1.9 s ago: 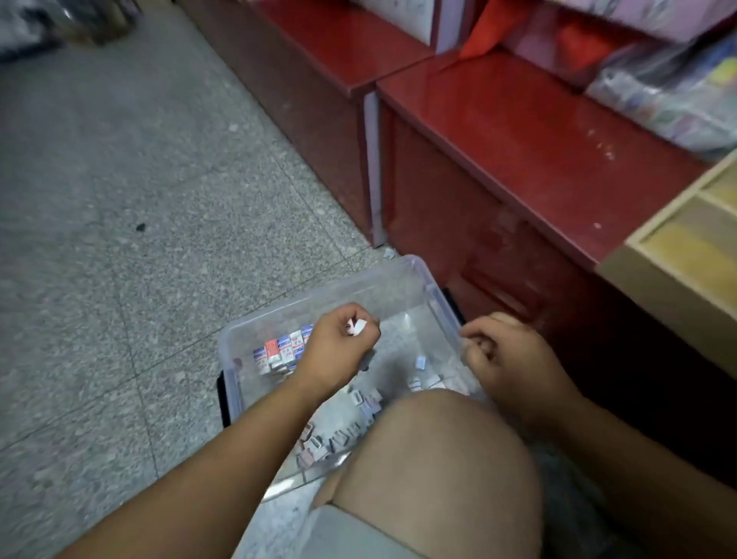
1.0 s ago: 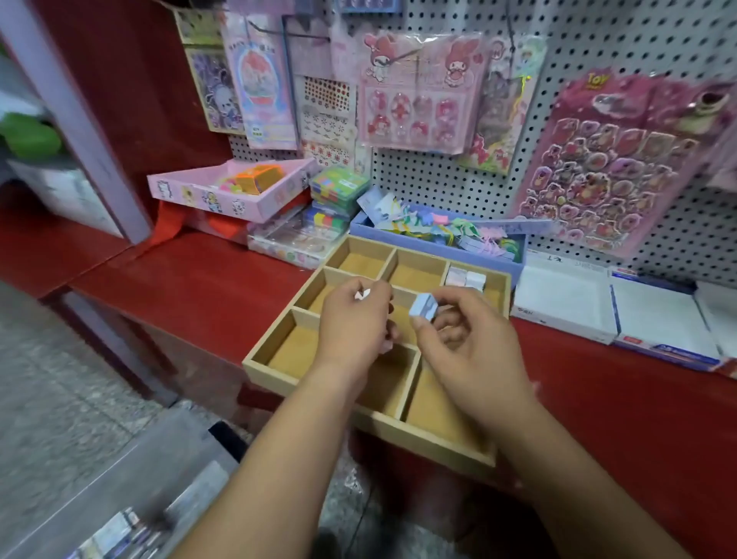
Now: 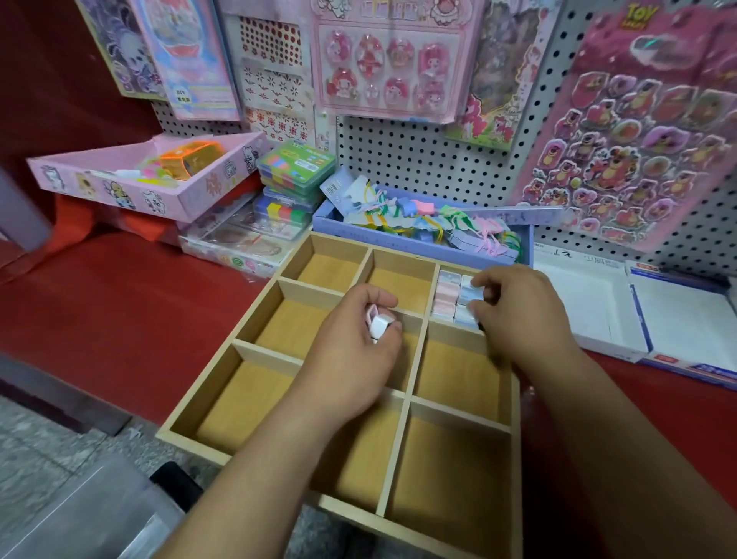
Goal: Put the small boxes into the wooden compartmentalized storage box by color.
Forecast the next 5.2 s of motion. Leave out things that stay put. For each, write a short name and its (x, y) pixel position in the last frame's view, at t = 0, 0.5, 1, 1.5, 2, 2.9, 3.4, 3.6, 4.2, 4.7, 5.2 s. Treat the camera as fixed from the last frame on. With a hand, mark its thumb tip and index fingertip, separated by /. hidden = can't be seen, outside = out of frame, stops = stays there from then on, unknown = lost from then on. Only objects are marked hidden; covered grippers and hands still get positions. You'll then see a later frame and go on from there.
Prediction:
small white box: (379, 327) (381, 321) (461, 290) (450, 301) hidden hidden hidden hidden hidden hidden hidden
small pink box: hidden hidden (371, 315) (382, 320) (402, 316) (469, 311) hidden hidden hidden hidden hidden
small pink box with dark label: hidden hidden hidden hidden hidden hidden (379, 341) (378, 338) (449, 293) hidden hidden
small pale pink box: hidden hidden hidden hidden hidden hidden hidden hidden (362, 309) (384, 317) (402, 310)
left hand: (397, 320)/(398, 302) (415, 318)/(397, 307) (383, 315)/(399, 305) (404, 319)/(404, 315) (414, 319)/(411, 308) (405, 320)/(405, 313) (388, 278)/(391, 287) (381, 271)/(382, 283) (370, 308)/(377, 288) (411, 310)/(408, 305) (395, 315)/(410, 281)
right hand: (476, 302)/(472, 286) (398, 340)/(388, 317) (456, 301)/(456, 282) (438, 303)/(440, 280) (432, 289)/(427, 293) (479, 303)/(481, 313) (387, 369)/(395, 346) (373, 365)/(385, 346) (452, 295)/(445, 288) (456, 308)/(452, 314) (435, 299)/(440, 310)

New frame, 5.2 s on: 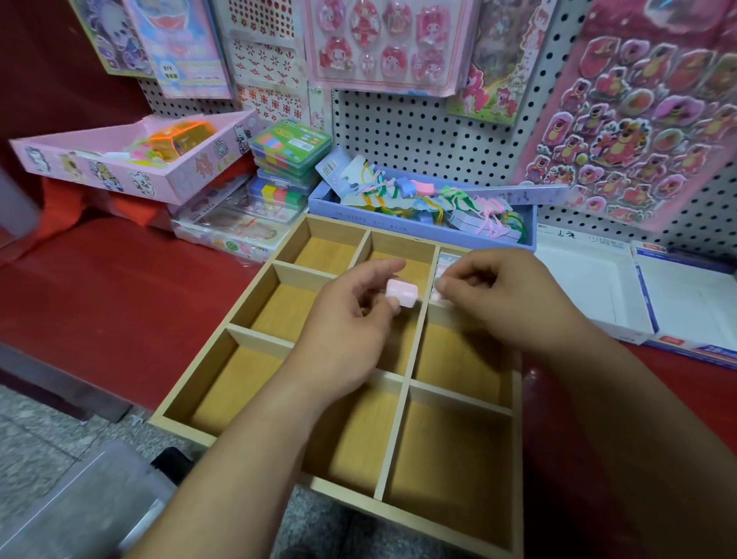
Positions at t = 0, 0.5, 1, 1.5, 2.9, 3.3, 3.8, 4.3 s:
small pale pink box: (401, 293) (460, 289) (467, 297) hidden hidden hidden hidden hidden
small light blue box: hidden hidden hidden (386, 327) hidden (416, 404) hidden hidden
left hand: (393, 298)/(409, 262) (372, 316)/(401, 268) (371, 313)/(403, 274) (388, 295)/(408, 257) (333, 324)/(325, 302) outside outside outside
right hand: (435, 281)/(440, 292) (457, 288)/(463, 290) (467, 303)/(483, 305) (392, 348)/(407, 332) (392, 333)/(401, 336) outside outside/(172, 502) (160, 555)/(170, 488)

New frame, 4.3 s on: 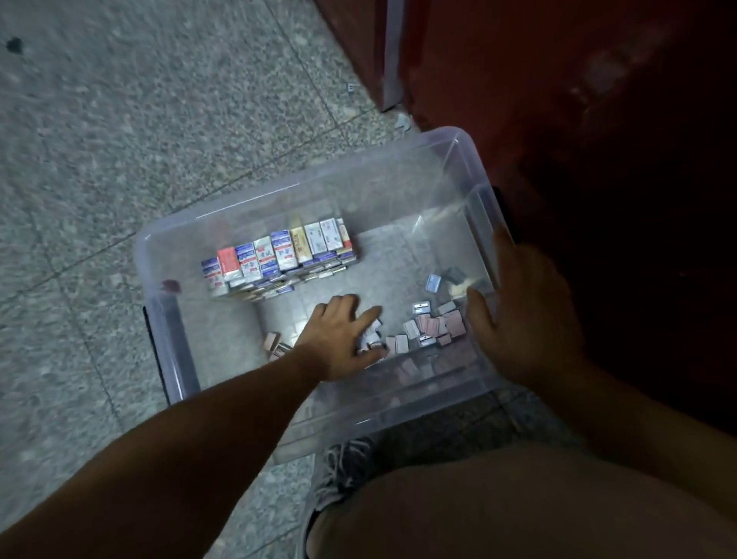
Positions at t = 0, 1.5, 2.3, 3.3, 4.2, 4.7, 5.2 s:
left hand: (384, 349)/(375, 309) (375, 304)/(362, 328) unknown

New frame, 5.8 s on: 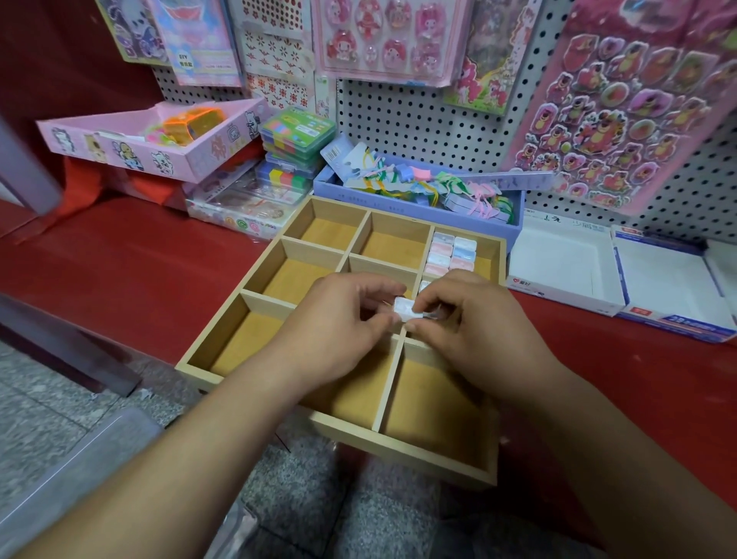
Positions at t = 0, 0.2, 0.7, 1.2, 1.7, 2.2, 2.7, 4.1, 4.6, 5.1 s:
small white box: (408, 309) (427, 306) (420, 322) stops
small white box: hidden hidden hidden hidden hidden hidden hidden (130, 469) (448, 320) (458, 303)
small blue box: hidden hidden hidden hidden hidden hidden hidden hidden (337, 352) (384, 319)
small pink box: hidden hidden hidden hidden hidden hidden hidden (79, 486) (311, 352) (360, 321)
left hand: (389, 314)/(404, 291) (385, 302)/(397, 276) (349, 332)/(330, 292) (169, 359)/(180, 356) outside (219, 536)/(212, 513) (233, 522)/(228, 526) (162, 479)/(157, 493) (369, 372)/(350, 362) (392, 325)/(383, 325)
right hand: (404, 325)/(411, 317) (432, 316)/(437, 321) (415, 330)/(430, 333) (215, 450)/(238, 465) (181, 496)/(205, 474) (186, 480)/(208, 467) (191, 480)/(209, 463) (185, 475)/(65, 467) (438, 334)/(441, 308) (457, 307)/(465, 308)

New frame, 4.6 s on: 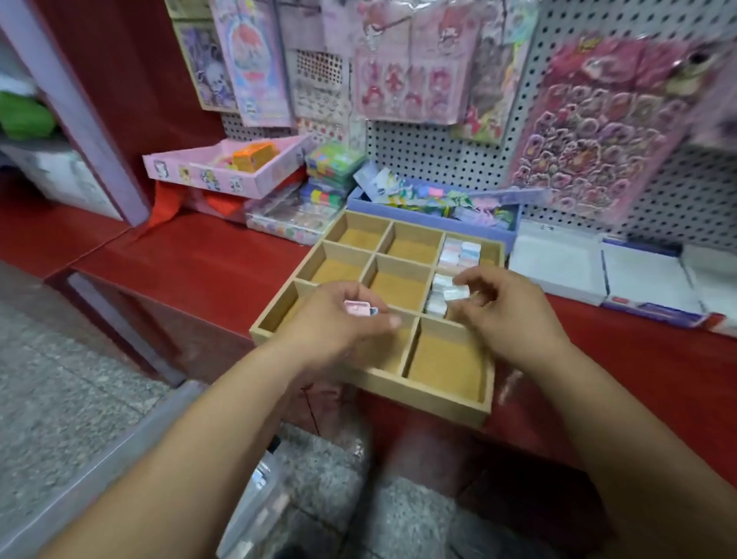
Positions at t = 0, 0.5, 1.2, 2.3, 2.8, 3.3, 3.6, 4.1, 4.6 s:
small blue box: (374, 311) (408, 294) (415, 295) (433, 312) stops
small pink box: (357, 308) (390, 293) (399, 294) (406, 289) (417, 290) (469, 293) (459, 298) (457, 297) hidden
small blue box: hidden hidden hidden (389, 296) (390, 298) (391, 282) (402, 287) (410, 288) (433, 294)
left hand: (398, 322)/(384, 316) (414, 298)/(407, 298) (417, 305)/(421, 296) (418, 298)/(417, 272) (418, 303)/(422, 280) (401, 290)/(409, 273) (402, 291)/(416, 273) (412, 287)/(421, 269) (419, 287)/(416, 285)
right hand: (448, 304)/(451, 284) (466, 292)/(472, 292) (416, 315)/(413, 298) (440, 307)/(438, 316) (430, 296)/(424, 275) (460, 297)/(469, 287) (453, 300)/(465, 298) (455, 303)/(460, 299) (433, 303)/(435, 293)

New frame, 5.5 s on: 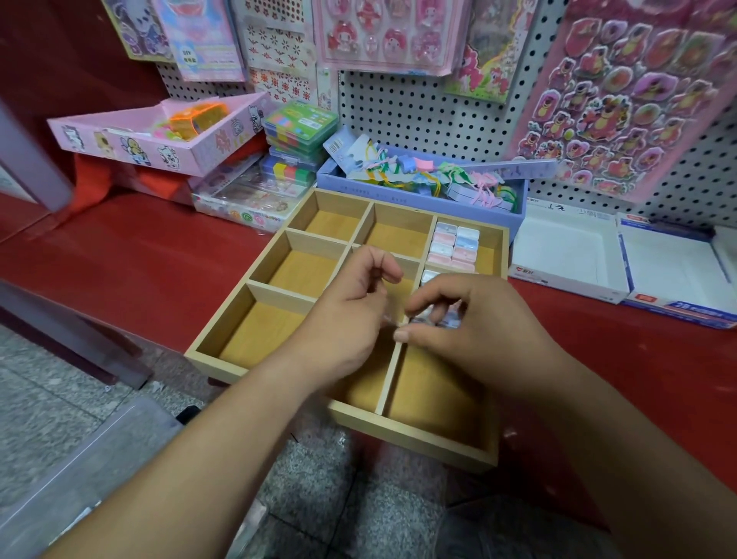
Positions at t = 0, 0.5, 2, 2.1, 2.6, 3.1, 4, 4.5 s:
small pale pink box: hidden (449, 303) (443, 331) (442, 330) hidden hidden hidden hidden
left hand: (380, 305)/(397, 278) (373, 282)/(378, 275) (364, 309)/(360, 290) (363, 308)/(360, 290) (354, 308)/(352, 297) outside outside outside
right hand: (394, 336)/(406, 318) (444, 309)/(422, 291) (450, 326)/(457, 338) (443, 324)/(461, 341) (431, 339)/(464, 339) (197, 529)/(221, 543) (195, 467)/(215, 445) (198, 466)/(215, 446)

